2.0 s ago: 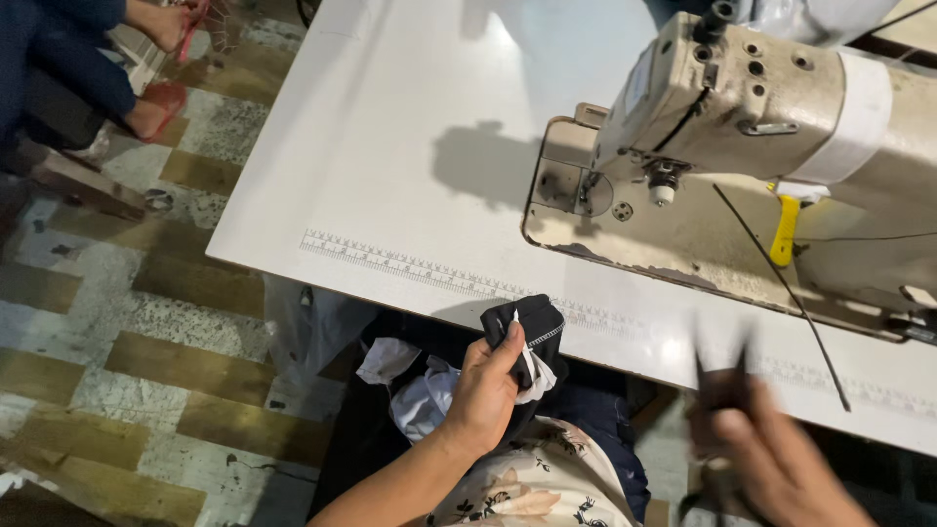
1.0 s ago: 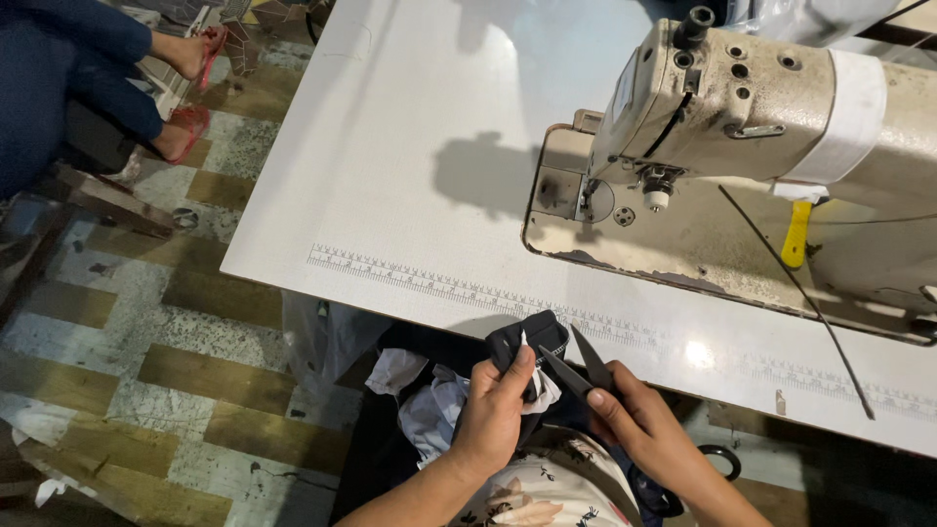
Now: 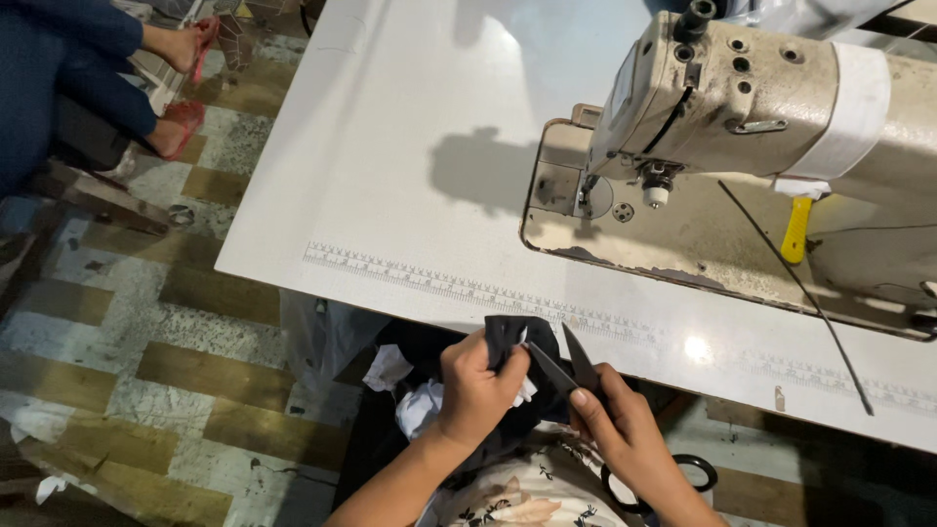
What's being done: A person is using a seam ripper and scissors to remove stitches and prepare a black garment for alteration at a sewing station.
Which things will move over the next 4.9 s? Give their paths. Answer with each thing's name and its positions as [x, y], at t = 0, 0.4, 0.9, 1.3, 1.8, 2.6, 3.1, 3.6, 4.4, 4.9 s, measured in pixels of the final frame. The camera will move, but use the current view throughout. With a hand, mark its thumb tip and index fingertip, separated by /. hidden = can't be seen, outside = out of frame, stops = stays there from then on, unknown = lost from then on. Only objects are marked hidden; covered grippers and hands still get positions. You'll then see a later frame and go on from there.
black garment with white lining: [520, 388] [523, 389] [525, 397] [527, 396] [497, 379] [498, 383] [494, 381] [488, 374] [477, 368] [464, 359]
large black tailor's scissors: [600, 414] [609, 416] [609, 415] [606, 411] [735, 324] [695, 281] stops
left hand: [514, 343]/[500, 372] [533, 348]/[515, 376] [537, 347]/[536, 356] [526, 346]/[514, 355] [492, 318]/[484, 333] [483, 305]/[479, 304] [532, 311]/[505, 331] [470, 274]/[475, 276] [475, 265]/[475, 264] [473, 272]/[451, 236]
right hand: [575, 391]/[583, 412] [584, 390]/[593, 410] [585, 391]/[589, 403] [582, 390]/[585, 401] [665, 291]/[639, 266] [508, 320]/[513, 316] [537, 310]/[529, 322] [547, 298]/[533, 306] [506, 301]/[499, 322] [540, 284]/[523, 255]

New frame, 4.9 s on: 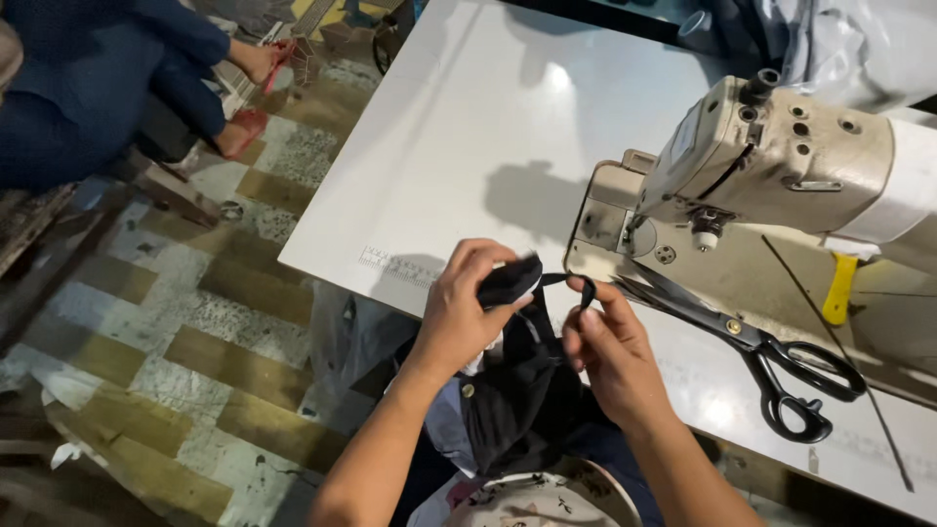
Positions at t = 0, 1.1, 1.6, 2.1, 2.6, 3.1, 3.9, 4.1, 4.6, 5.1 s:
black garment with white lining: [509, 378] [500, 353] [453, 355] [386, 395] [452, 372] [481, 351] [497, 360] [489, 363] [469, 373] [460, 371]
large black tailor's scissors: [742, 332] [742, 332] [742, 332] [742, 332] [742, 332] [742, 332] [753, 349] [794, 361] [639, 444] [606, 425]
left hand: [527, 296]/[513, 260] [518, 392]/[510, 379] [498, 345]/[536, 363] [454, 338]/[459, 380] [442, 354]/[439, 353] [506, 358]/[497, 363] [529, 362]/[532, 366] [532, 361]/[531, 371] [554, 360]/[562, 363] [545, 342]/[548, 355]
right hand: [591, 315]/[575, 287] [597, 279]/[584, 283] [485, 324]/[476, 331] [505, 365]/[463, 314] [579, 347]/[553, 341] [611, 349]/[570, 337] [710, 335]/[692, 295] [734, 340]/[729, 310] [624, 415]/[612, 421] [591, 388]/[591, 387]

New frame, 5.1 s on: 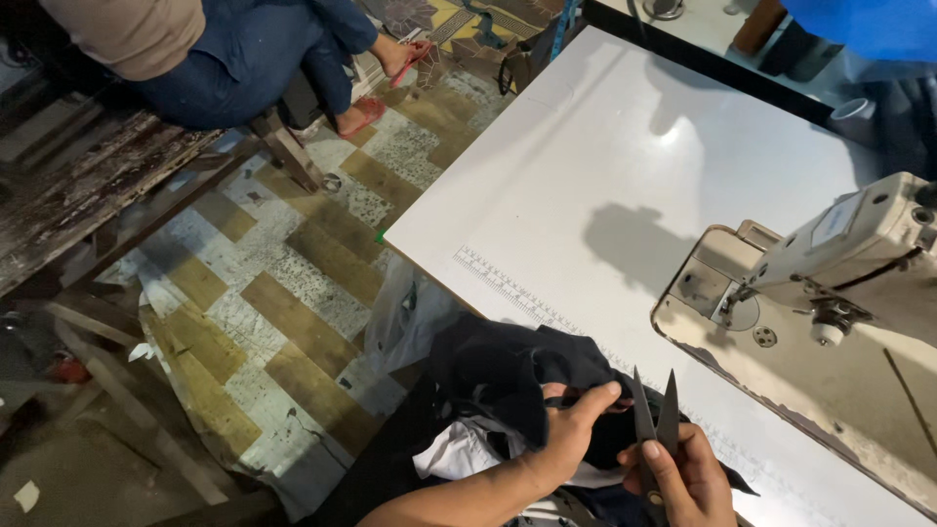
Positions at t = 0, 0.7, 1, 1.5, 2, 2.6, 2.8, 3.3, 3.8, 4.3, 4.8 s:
black garment with white lining: [524, 384] [529, 378] [533, 379] [562, 383] [566, 385] [560, 396] [559, 397] [563, 389] [569, 393] [555, 396] [576, 386]
large black tailor's scissors: [659, 486] [670, 448] [668, 457] [688, 496] [690, 495] [683, 493] [688, 480] [692, 484] [695, 486] [708, 489] [912, 482]
left hand: [617, 382]/[617, 396] [631, 374]/[633, 388] [626, 376]/[622, 379] [628, 388]/[615, 378] [629, 393]/[623, 392] [630, 396]/[618, 390] [635, 405]/[623, 392] [630, 396]/[609, 372] [634, 406]/[630, 405] [615, 400]/[599, 419] [612, 383]/[580, 415]
right hand: [649, 443]/[648, 442] [660, 450]/[669, 433] [657, 456]/[661, 447] [657, 466]/[662, 470] [653, 465]/[656, 465] [646, 464]/[656, 458] [654, 451]/[655, 455] [657, 462]/[654, 456] [659, 464]/[657, 465] [669, 464]/[662, 458] [828, 417]/[811, 375]

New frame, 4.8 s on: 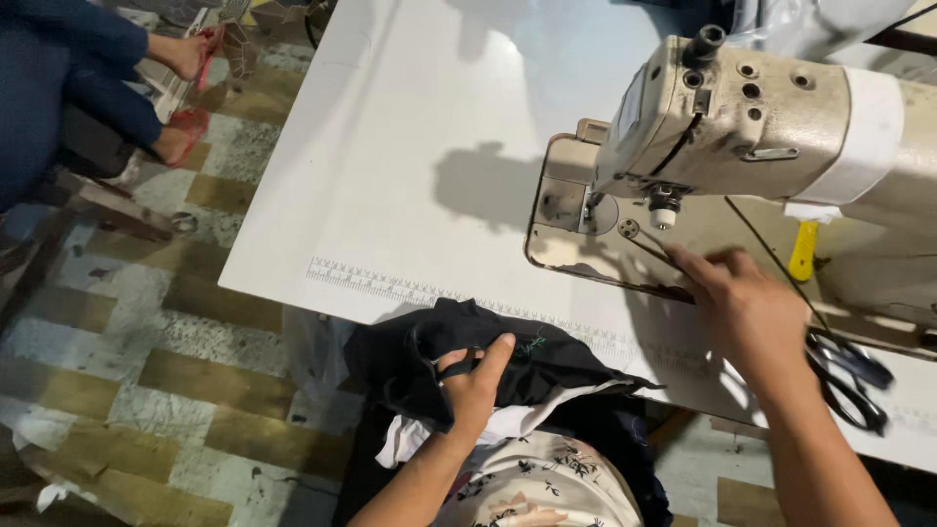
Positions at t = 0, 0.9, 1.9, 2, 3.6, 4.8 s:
black garment with white lining: [476, 351] [450, 375] [456, 361] [458, 358] [482, 380] [470, 395]
large black tailor's scissors: [761, 319] [733, 289] stops
left hand: [507, 334]/[489, 377] [526, 372]/[517, 377] [515, 374]/[500, 382] [504, 368]/[493, 345] [559, 435]/[550, 390] [582, 411]/[579, 362]
right hand: [695, 280]/[672, 248] [544, 328]/[548, 323] [539, 326]/[537, 329] [546, 332]/[544, 321] [571, 324]/[571, 322] [585, 322]/[578, 318]

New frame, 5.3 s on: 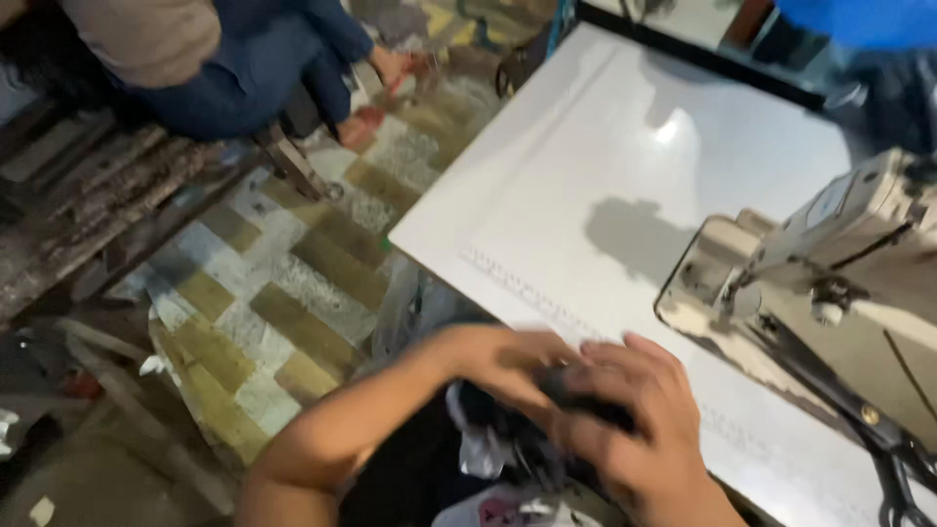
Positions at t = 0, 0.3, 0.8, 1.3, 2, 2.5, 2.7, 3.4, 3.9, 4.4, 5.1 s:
black garment with white lining: [534, 432] [482, 352] [453, 349] [537, 397] [585, 414] [585, 409] [584, 418] [591, 423] [596, 421] [602, 428] [609, 433]
large black tailor's scissors: [871, 422] [871, 422] [871, 422] [871, 422] [871, 422] [871, 422] [871, 422] [908, 453] outside [689, 484] [687, 477]
left hand: [564, 430]/[597, 356] [348, 204]/[352, 217] [457, 313]/[438, 281] [595, 299]/[599, 289] [642, 340]/[594, 362] [646, 375]/[616, 346] [630, 379]/[604, 341] [627, 379]/[602, 338] [629, 376]/[600, 340] [626, 379]/[599, 345] [624, 383]/[593, 356]
right hand: [561, 422]/[571, 399] [546, 503]/[536, 444] [574, 446]/[559, 405] [605, 459]/[610, 414] [666, 398]/[669, 354] [650, 370]/[665, 341] [734, 377]/[751, 357] [827, 419]/[820, 396] [781, 503]/[775, 483] [658, 447]/[658, 451] [656, 441]/[655, 446]

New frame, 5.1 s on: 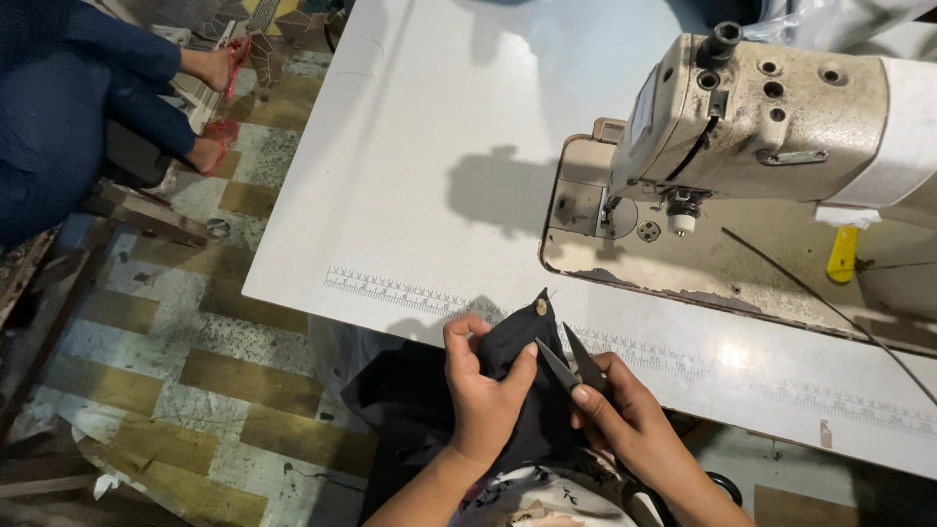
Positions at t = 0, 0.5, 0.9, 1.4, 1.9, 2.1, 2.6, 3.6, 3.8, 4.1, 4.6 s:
black garment with white lining: [527, 407] [530, 410] [524, 400] [524, 408] [525, 408] [525, 405] [528, 419] [519, 412] [521, 415] [501, 406] [493, 399]
large black tailor's scissors: [612, 414] [605, 415] [617, 412] [613, 416] [621, 415] [616, 409] [608, 416] [608, 401] [614, 393] [713, 386] [686, 318]
left hand: [528, 350]/[489, 336] [526, 355]/[486, 348] [532, 343]/[523, 357] [525, 346]/[519, 367] [525, 348]/[522, 366] [526, 348]/[516, 373] [530, 363]/[528, 354] [536, 358]/[534, 361] [534, 364]/[528, 366] [509, 342]/[499, 351] [507, 334]/[497, 344]
right hand: [578, 389]/[581, 392] [571, 388]/[572, 387] [576, 381]/[580, 383] [578, 392]/[583, 395] [580, 392]/[583, 397] [579, 388]/[584, 392] [573, 389]/[574, 391] [581, 377]/[579, 385] [581, 377]/[579, 383] [615, 348]/[595, 327] [600, 323]/[587, 299]

